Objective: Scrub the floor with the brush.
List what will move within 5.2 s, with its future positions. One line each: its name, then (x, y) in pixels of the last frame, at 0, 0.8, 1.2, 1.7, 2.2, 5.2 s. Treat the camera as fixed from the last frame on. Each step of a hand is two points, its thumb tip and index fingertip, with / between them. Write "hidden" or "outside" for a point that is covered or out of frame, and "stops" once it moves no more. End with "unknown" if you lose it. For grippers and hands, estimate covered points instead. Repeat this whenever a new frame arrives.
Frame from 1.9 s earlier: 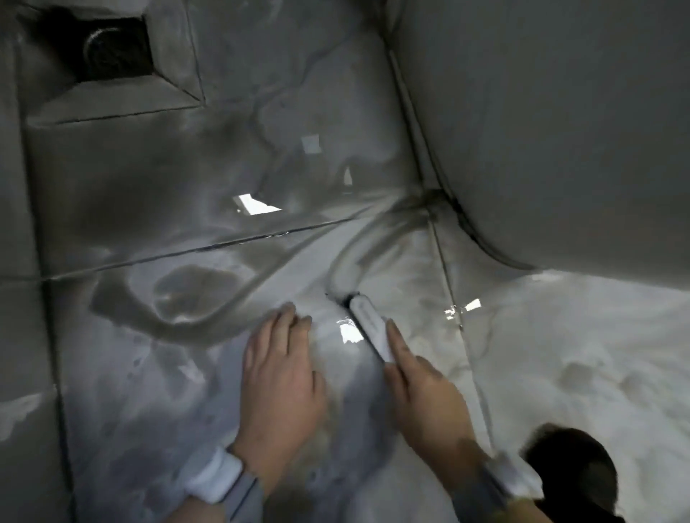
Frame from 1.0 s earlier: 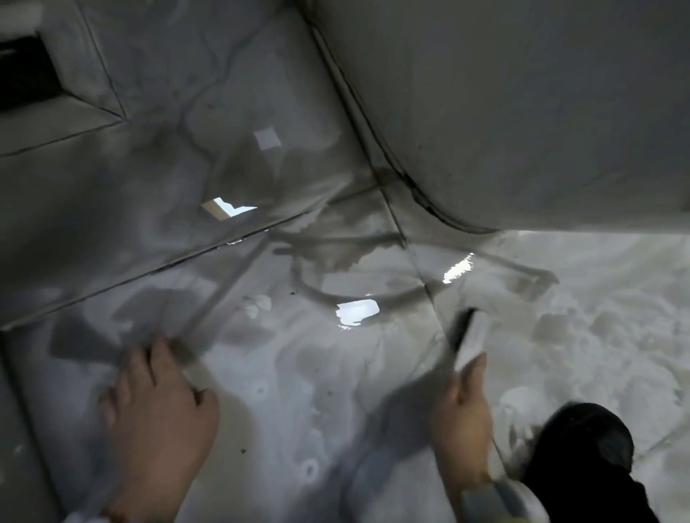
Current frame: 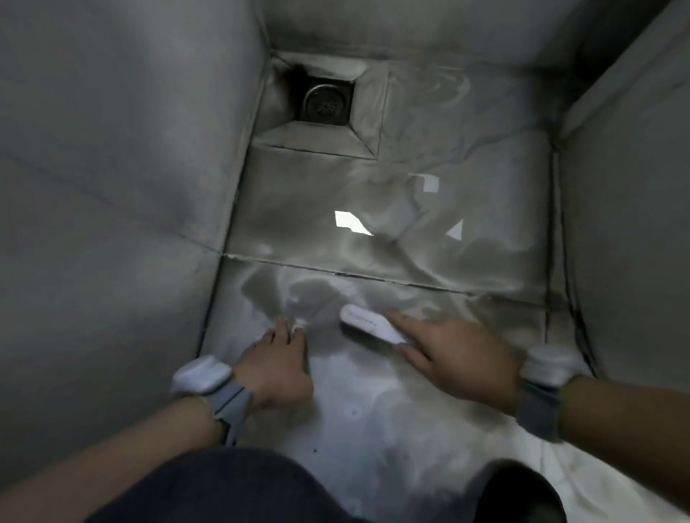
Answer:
white scrub brush: (372, 325) (355, 258) (311, 284) (310, 291) (335, 189) (257, 152)
left hand: (301, 372)/(298, 320) (294, 394)/(292, 327) (298, 388)/(292, 327) (300, 386)/(292, 327) (300, 388)/(293, 327) (348, 430)/(304, 390)
right hand: (396, 345)/(384, 308) (388, 265)/(367, 236) (346, 291)/(322, 268) (347, 296)/(320, 273) (355, 209)/(345, 183) (265, 182)/(269, 161)

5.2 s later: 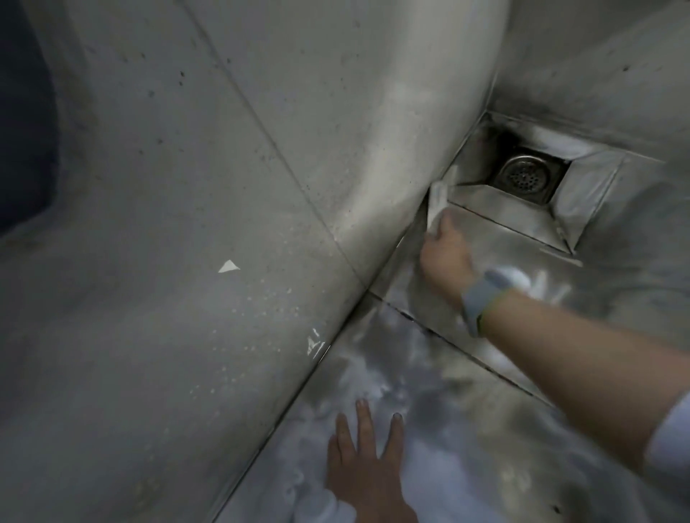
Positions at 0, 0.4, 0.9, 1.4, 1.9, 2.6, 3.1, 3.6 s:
white scrub brush: (437, 207) (456, 210) (443, 257) (463, 266) (511, 253) (497, 285) (466, 331) (476, 318)
left hand: outside/(387, 459) (396, 493)/(394, 407) (387, 487)/(394, 409) (391, 500)/(396, 409) (446, 520)/(432, 425) (468, 484)/(464, 385) stops
right hand: (434, 238)/(443, 217) (464, 238)/(472, 217) (458, 281)/(450, 251) (483, 292)/(474, 266) (523, 284)/(518, 254) (515, 320)/(510, 281) (494, 356)/(485, 313) (506, 345)/(500, 303)

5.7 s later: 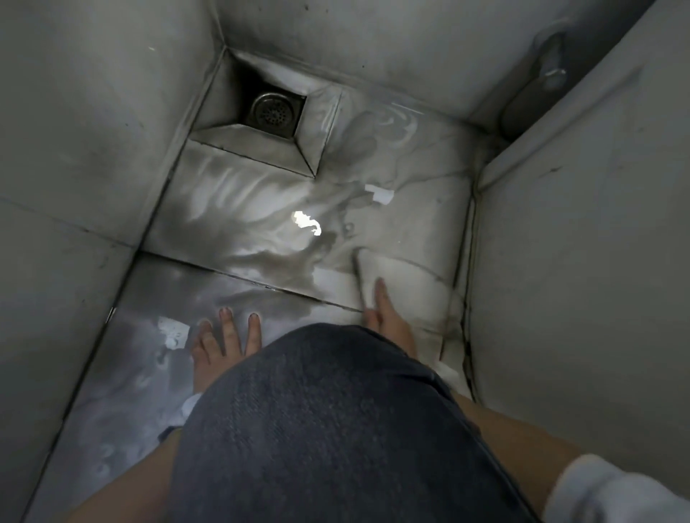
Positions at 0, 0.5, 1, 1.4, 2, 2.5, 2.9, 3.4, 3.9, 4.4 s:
white scrub brush: hidden hidden (437, 221) (466, 230) (427, 190) (366, 210) (407, 230) (360, 254) (371, 214) (346, 195)
left hand: (259, 375)/(246, 327) (257, 371)/(242, 325) (280, 359)/(239, 316) (282, 368)/(241, 317) (280, 373)/(238, 313) (276, 377)/(239, 313) (276, 379)/(241, 312) (275, 368)/(240, 311) (275, 382)/(242, 311) (285, 379)/(237, 311)

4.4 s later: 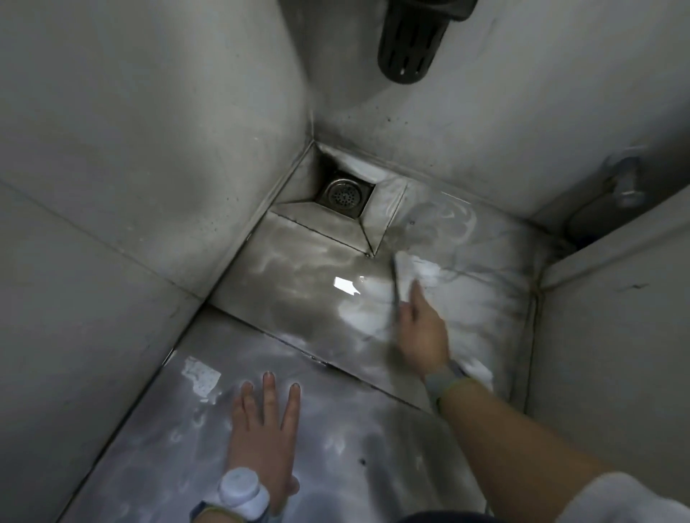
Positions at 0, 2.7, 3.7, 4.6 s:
white scrub brush: (404, 277) (457, 216) (534, 311) (427, 266)
left hand: (315, 465)/(281, 378) (351, 372)/(319, 344) unknown
right hand: (405, 304)/(414, 284) (451, 232)/(459, 228) (520, 334)/(540, 324) (434, 296)/(445, 270)

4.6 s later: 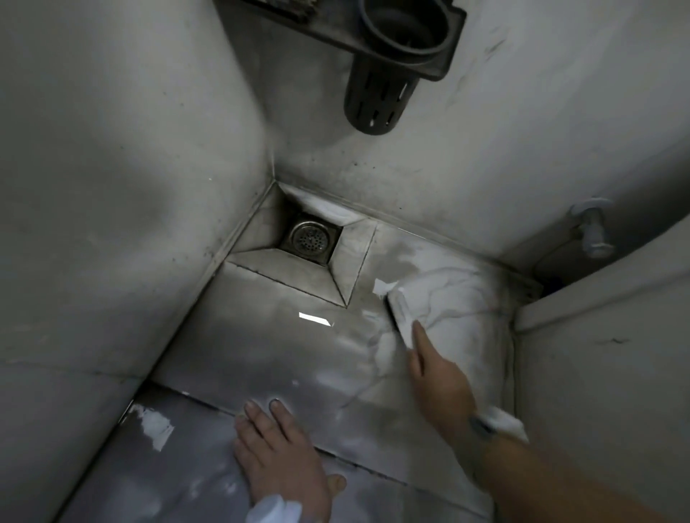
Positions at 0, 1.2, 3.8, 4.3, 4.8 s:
white scrub brush: (402, 317) (424, 327) hidden (307, 376) (311, 292)
left hand: (362, 507)/(268, 415) (263, 442)/(239, 410) unknown
right hand: (413, 351)/(422, 320) (429, 354)/(446, 346) unknown

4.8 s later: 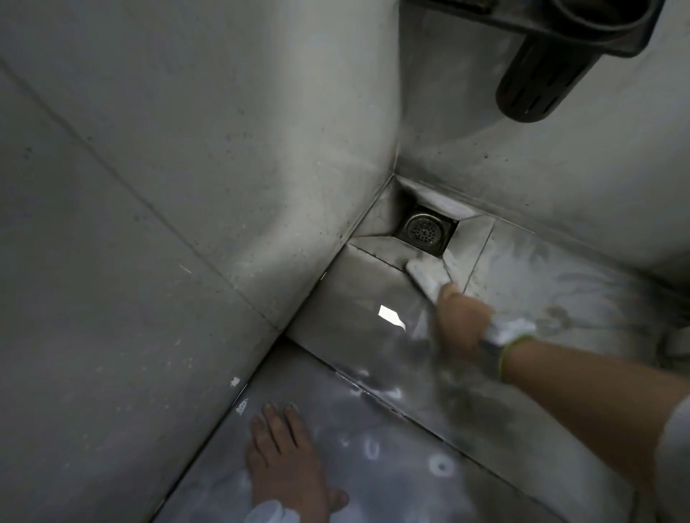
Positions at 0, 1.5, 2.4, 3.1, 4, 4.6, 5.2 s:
white scrub brush: (427, 279) (313, 332) (443, 251) (474, 248) (494, 241) (472, 226) (498, 243)
left hand: (371, 521)/(286, 407) (350, 482)/(279, 404) (346, 481)/(278, 402) (348, 479)/(280, 402) (385, 408)/(316, 351) (378, 407)/(316, 350) (352, 399)/(318, 352)
right hand: (433, 306)/(447, 292) (343, 340)/(341, 332) (457, 275)/(467, 242) (487, 280)/(499, 274) (497, 260)/(502, 250) (481, 242)/(484, 239) (493, 263)/(499, 262)

